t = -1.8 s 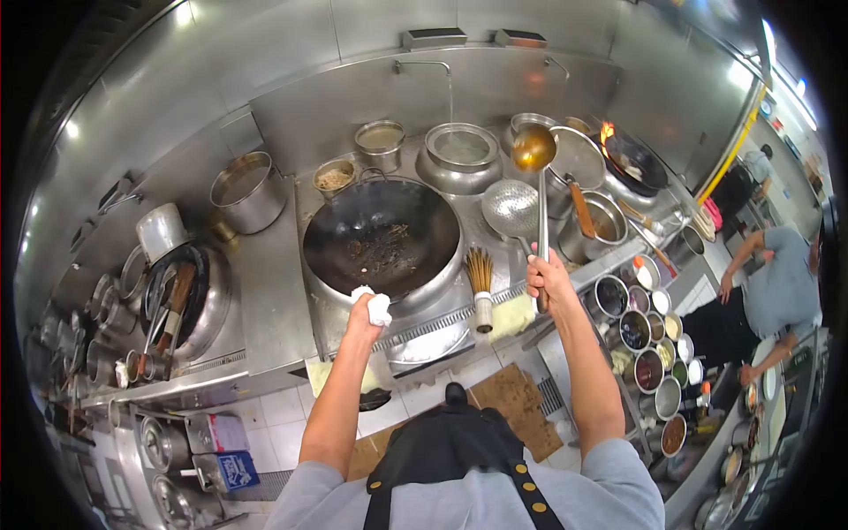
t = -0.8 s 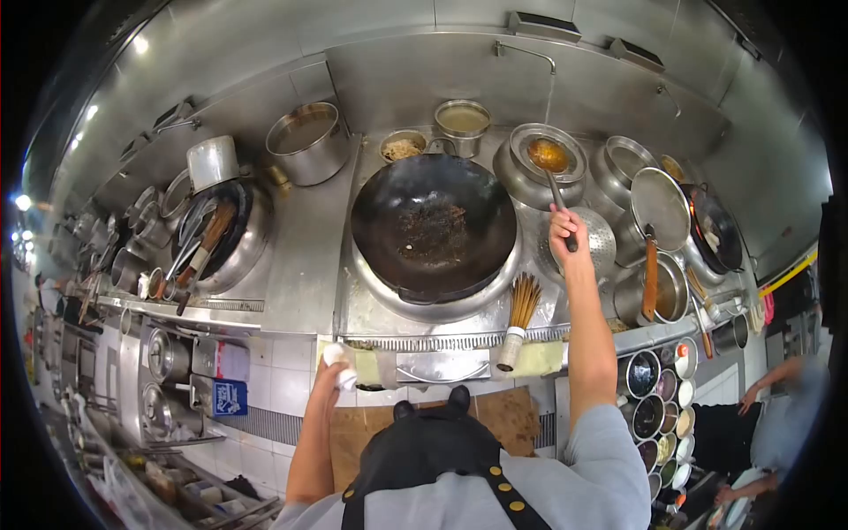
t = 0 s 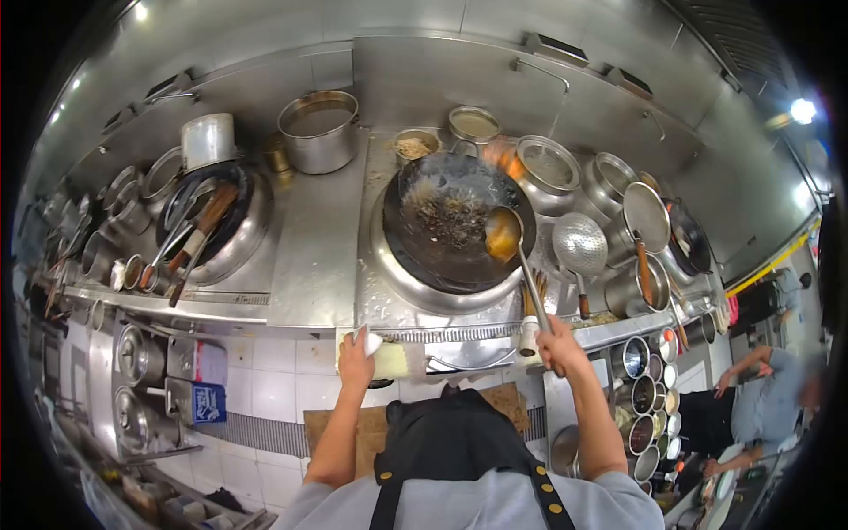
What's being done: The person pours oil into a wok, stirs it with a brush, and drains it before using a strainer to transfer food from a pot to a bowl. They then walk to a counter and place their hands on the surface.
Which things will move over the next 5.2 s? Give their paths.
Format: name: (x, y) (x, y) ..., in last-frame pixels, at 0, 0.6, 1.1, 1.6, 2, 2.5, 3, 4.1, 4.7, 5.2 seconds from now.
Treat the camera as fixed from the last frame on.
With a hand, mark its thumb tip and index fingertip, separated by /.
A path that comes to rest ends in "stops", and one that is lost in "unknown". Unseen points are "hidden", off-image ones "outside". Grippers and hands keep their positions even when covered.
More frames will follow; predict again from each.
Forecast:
long-handled steel ladle: (502, 233) (561, 149) (555, 172) (548, 185) (500, 228) (482, 219) (563, 207) (574, 258) stops
bamboo wok brush: (531, 311) (531, 311) (531, 311) (531, 311) (531, 311) (531, 311) (531, 311) (542, 237) (470, 243) (487, 235)
left hand: (369, 351)/(364, 326) (383, 359)/(373, 332) (418, 372)/(409, 365) (483, 318)/(484, 287) (471, 321)/(474, 293) (409, 342)/(404, 319) (334, 377)/(338, 386) (414, 396)/(411, 390) (351, 425)/(348, 418) (356, 423)/(353, 417)
right hand: (537, 333)/(537, 317) (585, 228)/(583, 228) (573, 203)/(572, 205) (614, 253)/(602, 251) (545, 296)/(531, 295) (495, 299)/(499, 292) (531, 318)/(556, 301) (550, 281)/(561, 249) (499, 238)/(494, 226) (501, 234)/(510, 214)

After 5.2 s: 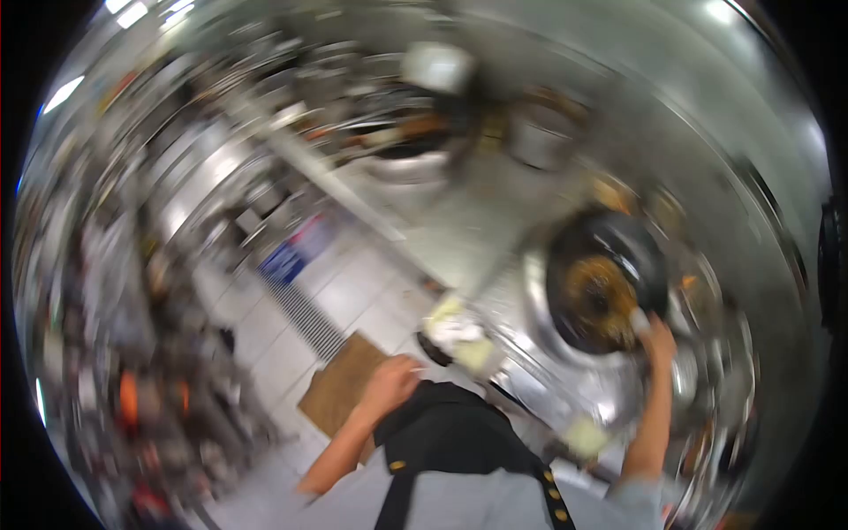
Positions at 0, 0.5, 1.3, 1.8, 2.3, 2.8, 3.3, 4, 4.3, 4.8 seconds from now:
large black wok: (604, 281) (604, 281) (604, 281) (606, 283) (593, 303) (654, 288) (594, 307) (608, 282) (614, 273) (609, 289)
bamboo wok brush: (628, 311) (647, 313) (590, 278) (657, 341) (587, 361) (618, 369) (627, 395) (597, 384) stops
left hand: (418, 372)/(421, 365) (407, 374)/(409, 370) (514, 372)/(521, 364) (586, 340)/(581, 337) (572, 362)/(563, 355) (682, 347)/(678, 341) (603, 346)/(586, 346) (587, 354)/(577, 346) (574, 361)/(564, 353) (588, 357)/(580, 350)
right hand: (638, 319)/(654, 309) (648, 333)/(662, 327) (599, 312)/(608, 307) (663, 375)/(675, 370) (615, 403)/(620, 387) (637, 407)/(636, 393) (638, 410)/(629, 417) (530, 491)/(536, 487) (519, 503)/(522, 500) (593, 470)/(593, 470)

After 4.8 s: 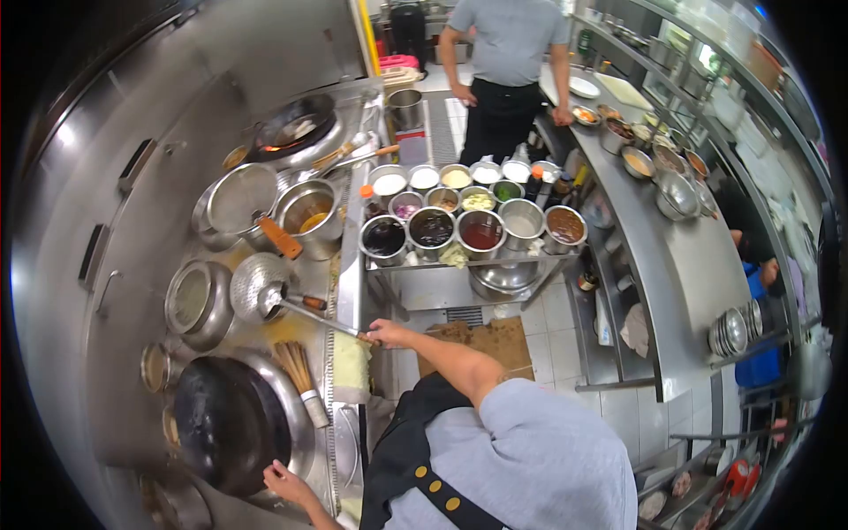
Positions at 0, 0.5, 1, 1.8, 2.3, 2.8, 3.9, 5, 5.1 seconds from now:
long-handled steel ladle: (272, 299) (191, 276) (185, 302) (205, 403) (224, 436) (217, 434) stops
left hand: (275, 459)/(276, 464) (328, 513)/(320, 513) outside (407, 515)/(404, 515) (498, 524)/(501, 521) (475, 515)/(475, 514) (481, 521)/(483, 521) outside outside
right hand: (367, 332)/(370, 323) (243, 315)/(247, 312) (202, 316)/(205, 314) (254, 414)/(254, 422) (313, 410)/(314, 408) (324, 381)/(316, 396) (384, 373)/(377, 365) (408, 433)/(399, 434) (404, 459)/(396, 457)

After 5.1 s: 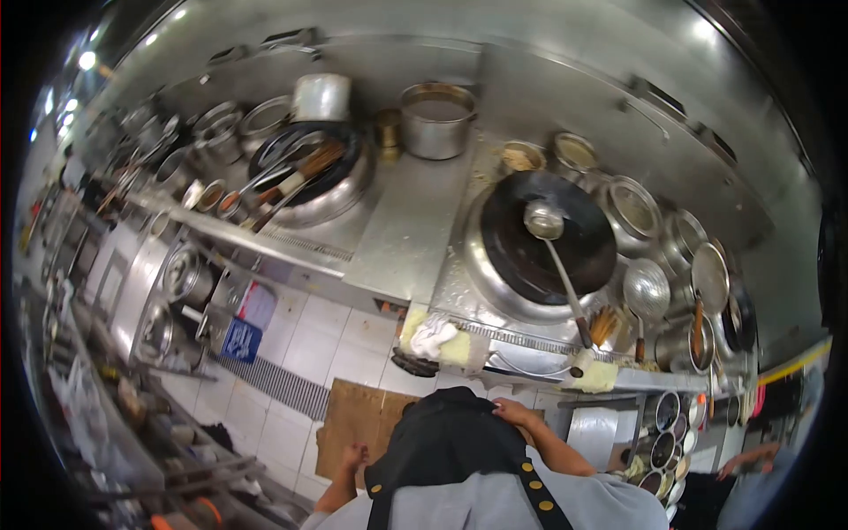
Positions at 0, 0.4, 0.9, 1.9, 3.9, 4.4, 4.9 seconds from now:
wire-handled mesh skimmer: hidden hidden hidden hidden (415, 62) (420, 79) (426, 92)
left hand: (363, 439)/(364, 442) (375, 457)/(374, 459) (346, 450)/(346, 449) (349, 505)/(348, 504) (243, 371)/(245, 373) (231, 308)/(232, 307) (259, 338)/(259, 336)
right hand: (494, 408)/(493, 399) (497, 403)/(497, 393) (451, 388)/(454, 381) (400, 378)/(400, 381) (439, 122)/(448, 114) (443, 111)/(448, 108) (456, 103)/(457, 108)

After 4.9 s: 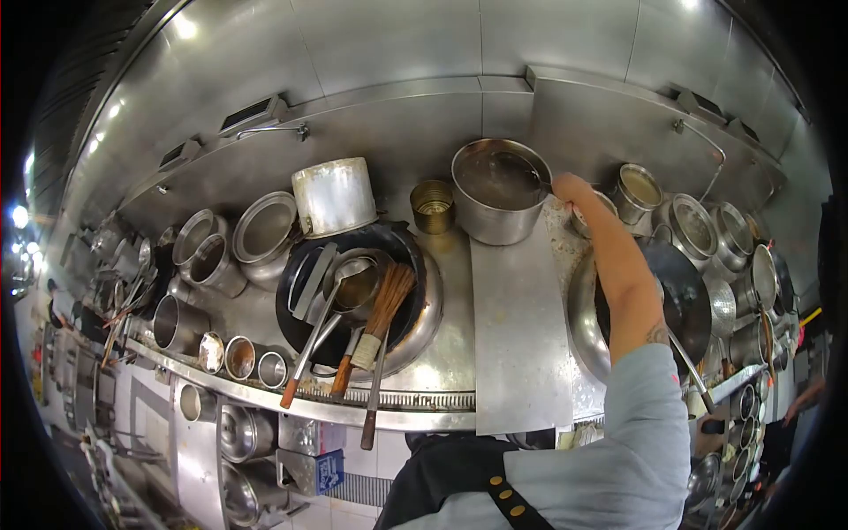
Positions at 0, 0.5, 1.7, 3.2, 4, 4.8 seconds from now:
wire-handled mesh skimmer: (511, 176) (505, 177) (510, 184) (520, 138) (500, 179) (485, 184)
left hand: (388, 504)/(385, 499) (364, 479)/(362, 476) (362, 467)/(360, 463) (362, 470)/(364, 474) (385, 492)/(383, 491) (369, 481)/(369, 474)
right hand: (561, 191)/(561, 196) (516, 209)/(516, 209) (552, 225)/(551, 226) (586, 212)/(584, 197) (535, 200)/(539, 204) (526, 211)/(526, 212)

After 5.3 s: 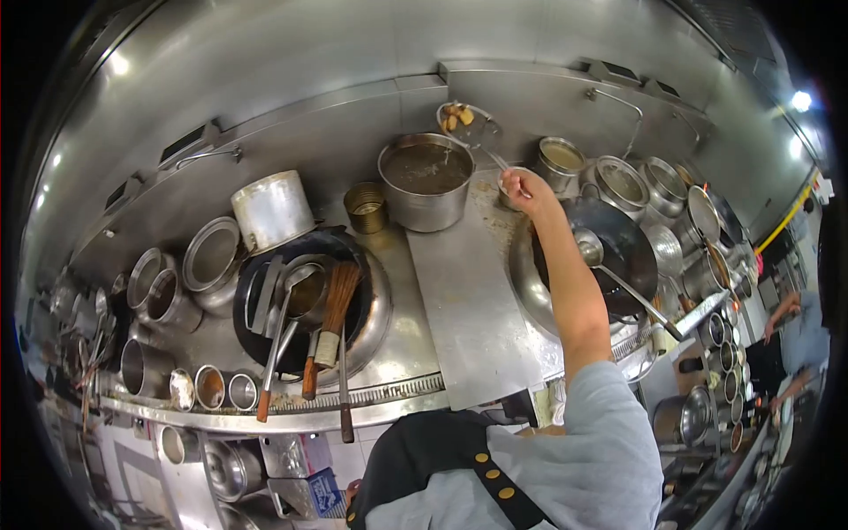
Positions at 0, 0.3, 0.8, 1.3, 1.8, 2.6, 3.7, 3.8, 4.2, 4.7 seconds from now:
wire-handled mesh skimmer: (468, 126) (534, 143) (526, 150) (409, 140) (432, 166) (428, 170) (415, 167) (416, 165) (490, 141) (538, 158)
left hand: (365, 477)/(361, 469) (365, 475)/(361, 468) (370, 479)/(369, 473) (368, 477)/(370, 476) (369, 490)/(368, 487) (375, 494)/(371, 491) (364, 477)/(364, 476) stops
right hand: (508, 171)/(508, 170) (552, 186)/(551, 185) (542, 197)/(541, 184) (488, 170)/(479, 157) (481, 165)/(475, 160) (487, 155)/(484, 150) (485, 204)/(485, 208) (486, 206)/(486, 208) (530, 192)/(528, 193) (540, 215)/(539, 198)

